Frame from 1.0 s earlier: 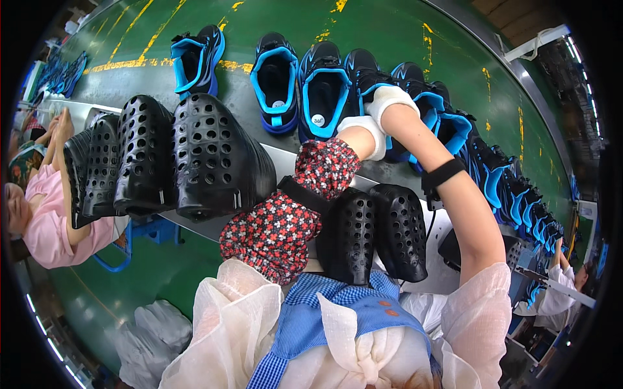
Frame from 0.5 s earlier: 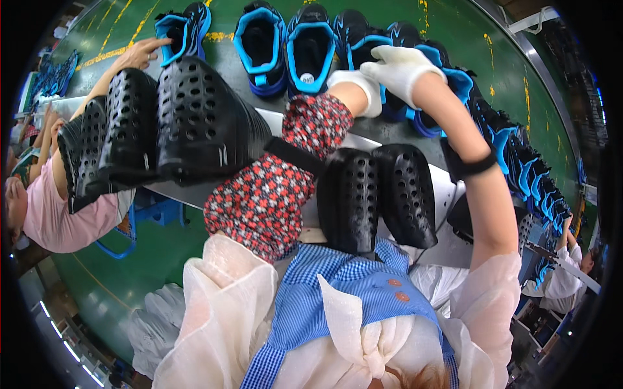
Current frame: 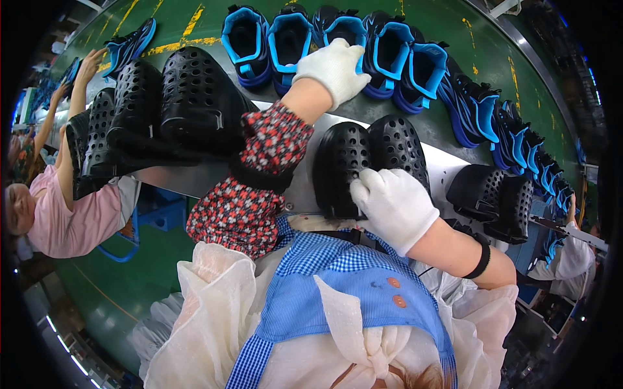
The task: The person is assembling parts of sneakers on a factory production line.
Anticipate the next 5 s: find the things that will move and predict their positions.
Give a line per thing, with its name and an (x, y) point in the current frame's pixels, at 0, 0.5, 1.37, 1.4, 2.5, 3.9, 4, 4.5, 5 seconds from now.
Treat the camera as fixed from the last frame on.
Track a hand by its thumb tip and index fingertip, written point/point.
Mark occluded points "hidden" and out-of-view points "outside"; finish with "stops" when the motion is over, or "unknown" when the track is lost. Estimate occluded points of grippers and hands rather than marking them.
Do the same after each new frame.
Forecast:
black perforated shoe insert: (343, 167) (381, 95) (394, 70) (396, 68) hidden hidden hidden hidden hidden
black perforated shoe insert: (399, 151) (399, 151) (399, 151) (399, 151) (399, 151) (471, 127) (466, 97) (440, 44) (421, 70)
black and blue sneaker: (387, 53) (387, 53) (380, 41) (379, 40) (370, 54) (360, 36) stops
black and blue sneaker: (422, 71) (422, 71) (422, 71) (422, 71) (422, 71) (422, 71) (422, 71) (422, 71) (394, 48)
left hand: (364, 75)/(358, 47) (391, 40)/(396, 28) (387, 92)/(377, 83) (388, 93)/(376, 85) (381, 106)/(374, 103) (447, 59)/(461, 71) (470, 85)/(473, 75) (445, 43)/(448, 43) (402, 90)/(399, 86)
right hand: (366, 222)/(364, 191) (417, 156)/(428, 92) (411, 68)/(426, 76) (411, 65)/(424, 73) (383, 62)/(381, 57) (463, 189)/(503, 159) (465, 161)/(503, 130) (453, 77)/(466, 84) (440, 75)/(454, 89)

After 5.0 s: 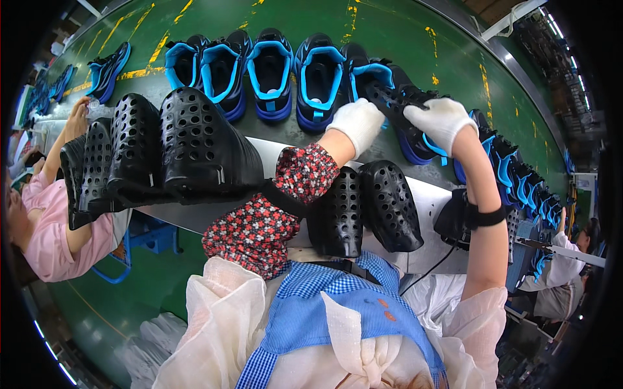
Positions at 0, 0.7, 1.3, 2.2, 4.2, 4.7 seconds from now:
black perforated shoe insert: (338, 212) (338, 212) (338, 212) (410, 177) hidden hidden
black perforated shoe insert: (391, 205) (391, 205) (391, 205) (391, 205) (391, 205) (420, 212)
black and blue sneaker: (368, 82) (359, 88) (355, 87) stops
black and blue sneaker: (419, 131) (419, 131) (419, 131) (419, 131) (380, 97) (383, 92)
left hand: (375, 124)/(373, 119) (373, 146)/(370, 140) (357, 124)/(355, 111) (410, 90)/(415, 85) (393, 150)/(385, 140) (388, 127)/(396, 108)
right hand: (410, 109)/(426, 120) (352, 94)/(363, 90) (364, 257)/(362, 224) (423, 216)/(448, 162) (398, 118)/(403, 112) (412, 250)/(436, 222)

